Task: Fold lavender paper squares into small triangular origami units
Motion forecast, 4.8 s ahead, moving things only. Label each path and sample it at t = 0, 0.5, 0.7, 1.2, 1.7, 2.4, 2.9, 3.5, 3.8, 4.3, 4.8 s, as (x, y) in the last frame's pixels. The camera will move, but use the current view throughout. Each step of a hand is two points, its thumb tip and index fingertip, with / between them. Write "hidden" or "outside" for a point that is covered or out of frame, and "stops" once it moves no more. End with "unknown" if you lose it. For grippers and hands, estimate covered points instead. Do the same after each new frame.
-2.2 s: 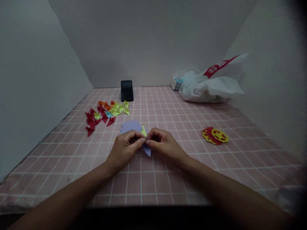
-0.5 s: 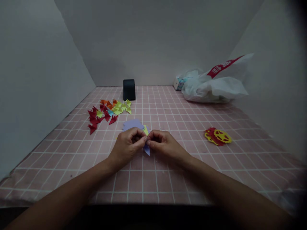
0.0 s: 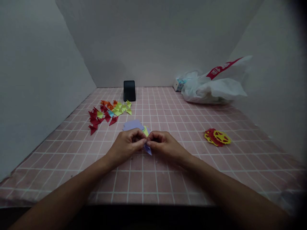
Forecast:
folded lavender origami paper: (148, 147) (147, 137) (147, 137) (148, 140) (149, 141) (147, 146) stops
left hand: (146, 140)/(146, 142) (142, 135)/(137, 137) (143, 137)/(139, 137) (147, 142)/(143, 136) (151, 143)/(147, 137) (150, 138)/(148, 140) (151, 142)/(147, 140) stops
right hand: (147, 142)/(148, 145) (145, 140)/(148, 140) (147, 139)/(149, 138) (150, 137)/(149, 137) (151, 136)/(149, 138) (149, 139)/(148, 140) stops

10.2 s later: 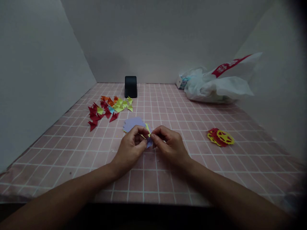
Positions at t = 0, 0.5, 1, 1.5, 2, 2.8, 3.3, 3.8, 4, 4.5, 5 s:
folded lavender origami paper: (149, 141) (148, 136) (146, 133) (146, 134) (147, 133) (149, 135) (151, 136) (152, 135) (152, 135) (150, 136) (149, 138)
left hand: (148, 140)/(148, 135) (149, 137)/(146, 131) (146, 133)/(142, 124) (148, 135)/(144, 128) (151, 136)/(147, 129) (152, 137)/(148, 131) (151, 136)/(149, 134) (150, 139)/(150, 132) (148, 137)/(149, 133) (147, 137)/(147, 135) (147, 137)/(146, 138)
right hand: (151, 136)/(152, 140) (155, 133)/(155, 138) (157, 130)/(155, 135) (149, 136)/(150, 133) (150, 136)/(153, 139) (150, 135)/(152, 139) (151, 133)/(153, 138) (152, 132)/(155, 137) (152, 132)/(155, 136) (151, 133)/(155, 138) (150, 136)/(154, 139)

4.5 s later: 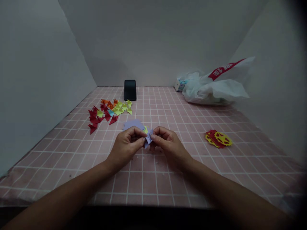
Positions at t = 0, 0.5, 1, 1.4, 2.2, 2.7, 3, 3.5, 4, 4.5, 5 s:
folded lavender origami paper: (149, 139) (148, 140) (148, 140) (149, 138) (149, 138) (150, 136) (151, 134) (151, 135) (149, 136) (150, 134) (150, 133)
left hand: (146, 139)/(146, 137) (145, 139)/(145, 140) (148, 139)/(146, 136) (153, 144)/(148, 133) (152, 138)/(149, 143) (149, 135)/(146, 144) (149, 136)/(147, 143) (151, 137)/(146, 144) (153, 140)/(148, 144) (151, 138)/(146, 143) (149, 135)/(145, 143)
right hand: (149, 136)/(153, 140) (148, 138)/(152, 141) (148, 137)/(151, 138) (150, 134)/(155, 140) (151, 133)/(155, 139) (153, 130)/(155, 137) (147, 136)/(150, 140) (150, 134)/(152, 141) (149, 135)/(151, 142) (147, 137)/(150, 141) (151, 134)/(153, 139)

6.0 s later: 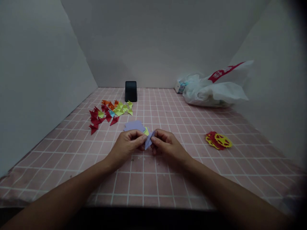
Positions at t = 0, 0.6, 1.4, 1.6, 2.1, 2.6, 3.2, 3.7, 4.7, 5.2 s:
folded lavender origami paper: (149, 141) (149, 143) (149, 145) (149, 144) (146, 138) (147, 134) (148, 134) (151, 132) (150, 139) (148, 135)
left hand: (148, 137)/(145, 144) (149, 138)/(146, 145) (150, 139)/(146, 144) (150, 139)/(146, 143) (147, 135)/(143, 138) (149, 135)/(145, 140) (148, 136)/(145, 141) (151, 139)/(148, 141) (152, 140)/(148, 145) (146, 133)/(143, 137)

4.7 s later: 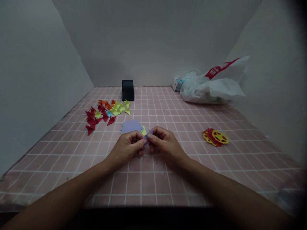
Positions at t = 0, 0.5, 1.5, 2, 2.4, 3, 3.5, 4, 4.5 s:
folded lavender origami paper: (147, 138) (145, 134) (143, 144) (144, 145) (144, 145) (145, 145) (145, 145) stops
left hand: (149, 139)/(145, 144) (143, 132)/(140, 137) (145, 138)/(141, 140) (145, 139)/(142, 141) (146, 136)/(144, 142) stops

